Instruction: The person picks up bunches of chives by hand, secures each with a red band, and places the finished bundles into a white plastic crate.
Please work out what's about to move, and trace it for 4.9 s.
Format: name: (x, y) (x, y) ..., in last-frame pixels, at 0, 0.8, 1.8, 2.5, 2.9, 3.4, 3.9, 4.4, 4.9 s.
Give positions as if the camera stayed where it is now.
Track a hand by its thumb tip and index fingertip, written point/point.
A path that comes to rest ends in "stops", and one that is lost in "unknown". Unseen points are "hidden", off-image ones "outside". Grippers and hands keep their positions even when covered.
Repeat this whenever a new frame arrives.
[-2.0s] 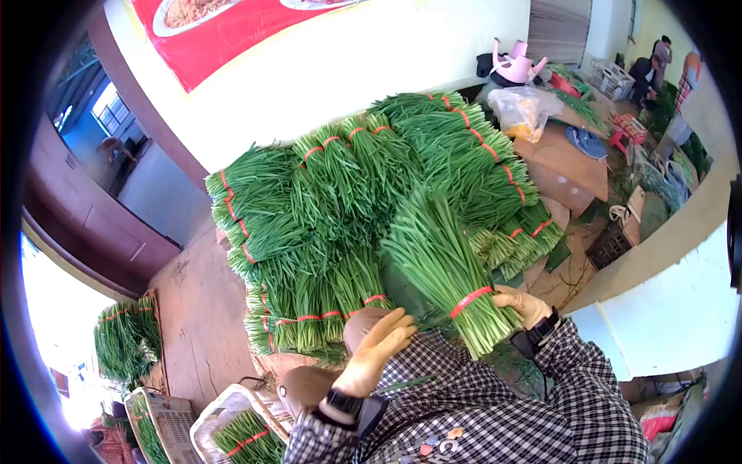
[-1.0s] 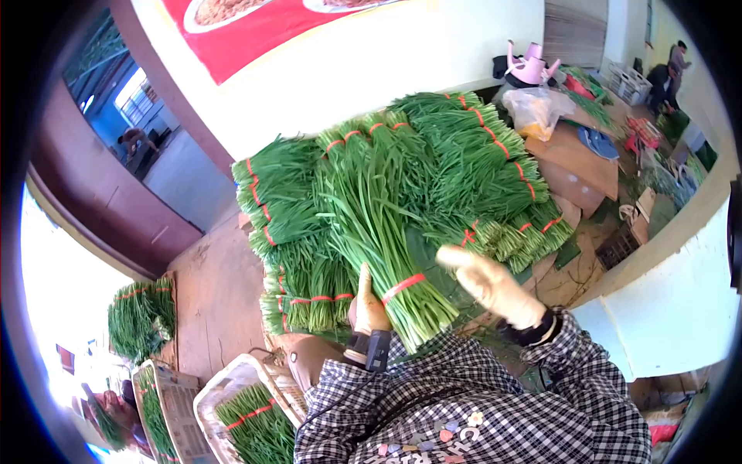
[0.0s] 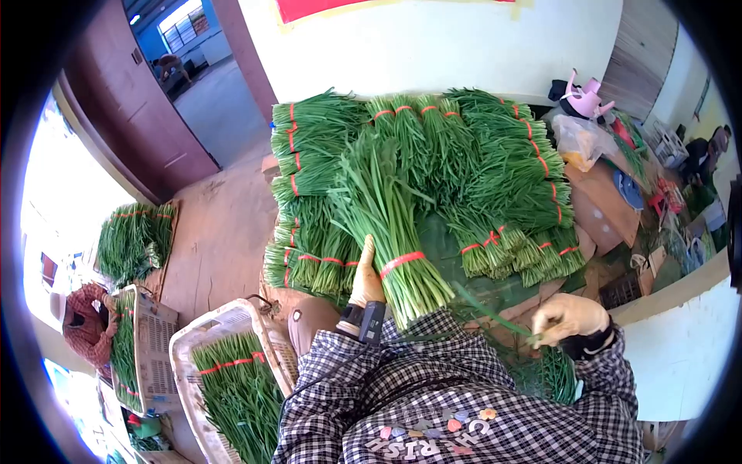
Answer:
large chive bundle with red band: (386, 226) (350, 233) (350, 236) (336, 240) (334, 240) (333, 241) (331, 242) stops
left hand: (369, 234)/(391, 230) (369, 239)/(365, 233) (381, 246)/(370, 238) (321, 246)/(355, 234) unknown
right hand: (531, 340)/(525, 337) (427, 273)/(437, 270) (398, 248)/(402, 237) (452, 346)/(446, 345) (394, 300)/(383, 254) (412, 302)/(404, 288) (387, 281)/(385, 268) (400, 271)/(399, 269) (454, 270)/(459, 262)

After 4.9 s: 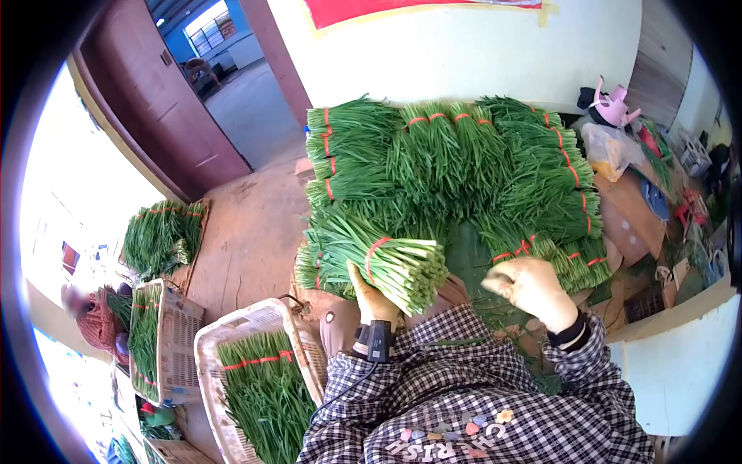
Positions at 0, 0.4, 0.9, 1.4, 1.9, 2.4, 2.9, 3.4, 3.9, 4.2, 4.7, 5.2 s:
large chive bundle with red band: (366, 252) (375, 248) (377, 253) (357, 209) (357, 207) (380, 163) (349, 280) (374, 282) (383, 284) (395, 293) (389, 292) (409, 287)
chive stalk with flower bud: hidden hidden hidden hidden hidden hidden hidden hidden hidden (447, 277) (456, 265) (601, 337)
left hand: (347, 259)/(382, 245) (355, 256)/(390, 241) (360, 263)/(396, 246) (388, 254)/(385, 235) (377, 266)/(374, 244) (364, 266)/(333, 229) (333, 327)/(331, 307) (356, 328)/(354, 310) (366, 328)/(364, 309) (379, 317)/(373, 293) (371, 338)/(356, 291) (377, 327)/(369, 273)
right hand: (489, 278)/(494, 271) (454, 294)/(445, 287) (446, 277)/(446, 263) (409, 261)/(430, 181) (389, 233)/(394, 198) (384, 234)/(382, 204) (373, 313)/(377, 304) (474, 275)/(464, 276) (461, 226)/(455, 239) (476, 244)/(474, 234) (505, 213)/(494, 216) (622, 328)/(611, 331)

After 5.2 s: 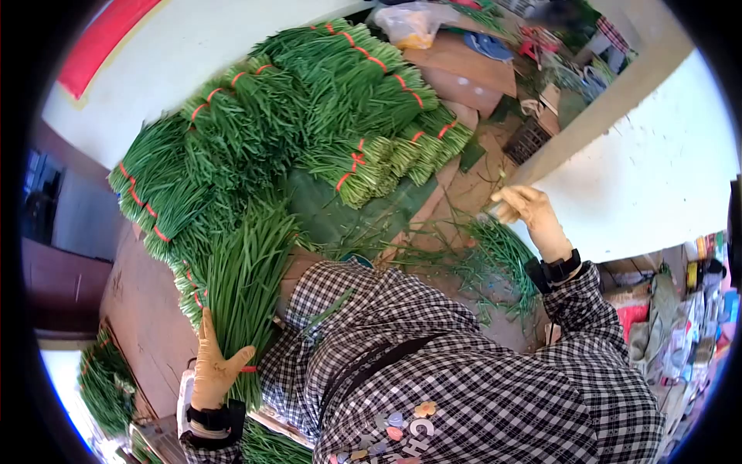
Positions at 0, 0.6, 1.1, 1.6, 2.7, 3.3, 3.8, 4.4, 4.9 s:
large chive bundle with red band: (247, 290) (223, 293) (226, 315) (262, 318) (257, 323) (261, 322) (258, 322) (258, 332) (273, 303)
chive stalk with flower bud: hidden hidden hidden hidden (258, 301) (267, 284) (278, 306) (265, 305) (389, 206)
left hand: (248, 349)/(206, 304) (224, 332)/(200, 300) (233, 365)/(206, 332) (277, 372)/(240, 332) (294, 341)/(281, 321) (295, 327)/(289, 327) (292, 325)/(285, 318) (308, 364)/(287, 340) (283, 368)/(253, 329)
right hand: (508, 189)/(496, 198) (417, 223)/(408, 222) (269, 218)/(265, 202) (277, 192)/(280, 190) (274, 233)/(243, 236) (280, 216)/(256, 215) (287, 320)/(287, 304) (278, 333)/(278, 329) (390, 233)/(392, 233)

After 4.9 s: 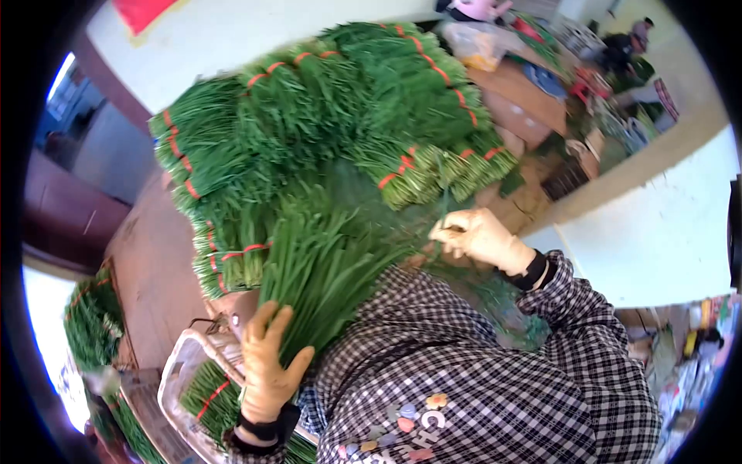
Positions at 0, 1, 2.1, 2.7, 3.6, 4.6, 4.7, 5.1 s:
large chive bundle with red band: (311, 284) (282, 290) (283, 290) (289, 295) (282, 299) (274, 305) (272, 307) (267, 318)
left hand: (305, 351)/(286, 306) (258, 311)/(255, 277) (258, 303)/(251, 282) (287, 330)/(280, 313) (287, 331)/(284, 318) (291, 334)/(288, 321) (290, 333)/(285, 320) (265, 319)/(255, 312)
right hand: (440, 240)/(441, 241) (330, 274)/(304, 246) (356, 263)/(352, 259) (392, 210)/(382, 199) (333, 258)/(325, 251) (333, 281)/(336, 278) (326, 283)/(333, 281) (308, 285)/(316, 283)

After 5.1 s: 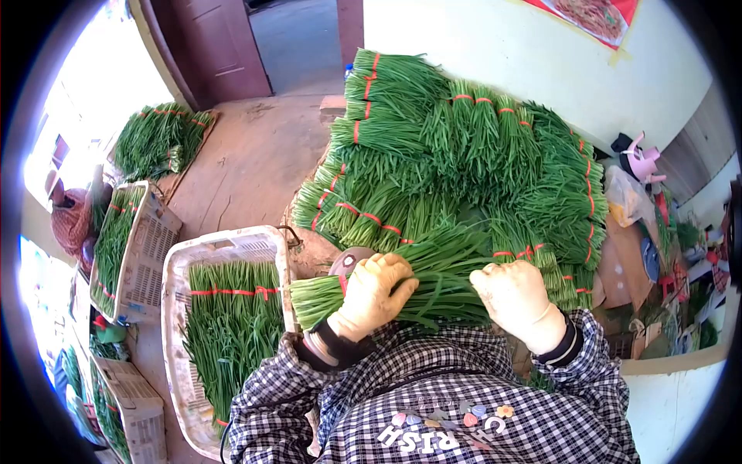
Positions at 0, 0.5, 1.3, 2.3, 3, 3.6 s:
large chive bundle with red band: (415, 282) (414, 283) (408, 278) (409, 274) (426, 282) (413, 244)
single chive stalk: hidden (436, 281) (424, 281) (435, 335) hidden hidden
left hand: (413, 281)/(410, 270) (398, 274)/(403, 264) (397, 300)/(399, 290) (376, 299)/(374, 260) (398, 311)/(413, 245) (378, 264)/(374, 244)
right hand: (481, 284)/(489, 286) (490, 290)/(496, 293) (441, 308)/(445, 292) (393, 313)/(388, 303) (565, 383)/(566, 386) (492, 267)/(473, 256)

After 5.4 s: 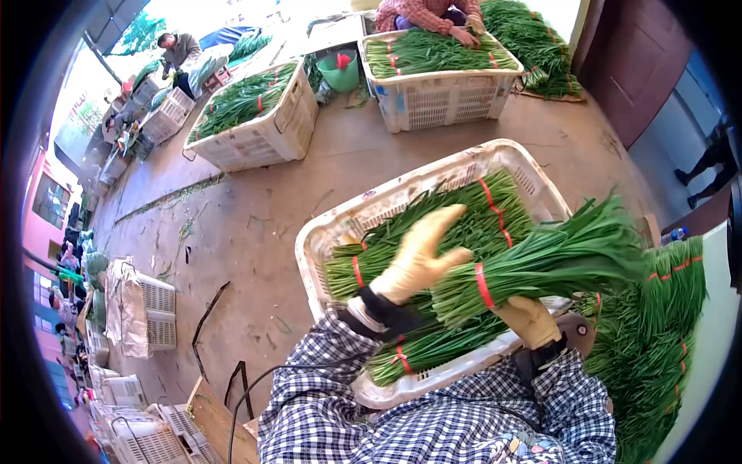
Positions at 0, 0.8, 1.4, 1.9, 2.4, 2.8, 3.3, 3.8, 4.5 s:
large chive bundle with red band: (539, 264) (416, 224) (415, 226) (440, 213) stops
slim chive bundle with red band: (593, 382) (593, 382) (593, 382) (593, 382) (593, 382) (593, 382) (590, 384) (606, 414) (643, 416)
left hand: (462, 255)/(455, 207) (390, 272)/(378, 264) (395, 255)/(383, 225) (388, 249)/(380, 221) (551, 269)/(564, 245) (627, 360)/(634, 352) (598, 393)/(602, 385) (596, 386)/(600, 380) (647, 410)/(638, 415)
right hand: (521, 286)/(505, 271) (395, 257)/(382, 252) (442, 304)/(438, 294) (466, 300)/(459, 287) (637, 385)/(641, 377) (574, 417)/(570, 412) (576, 377)/(575, 394) (598, 430)/(596, 420) (619, 455)/(619, 431)

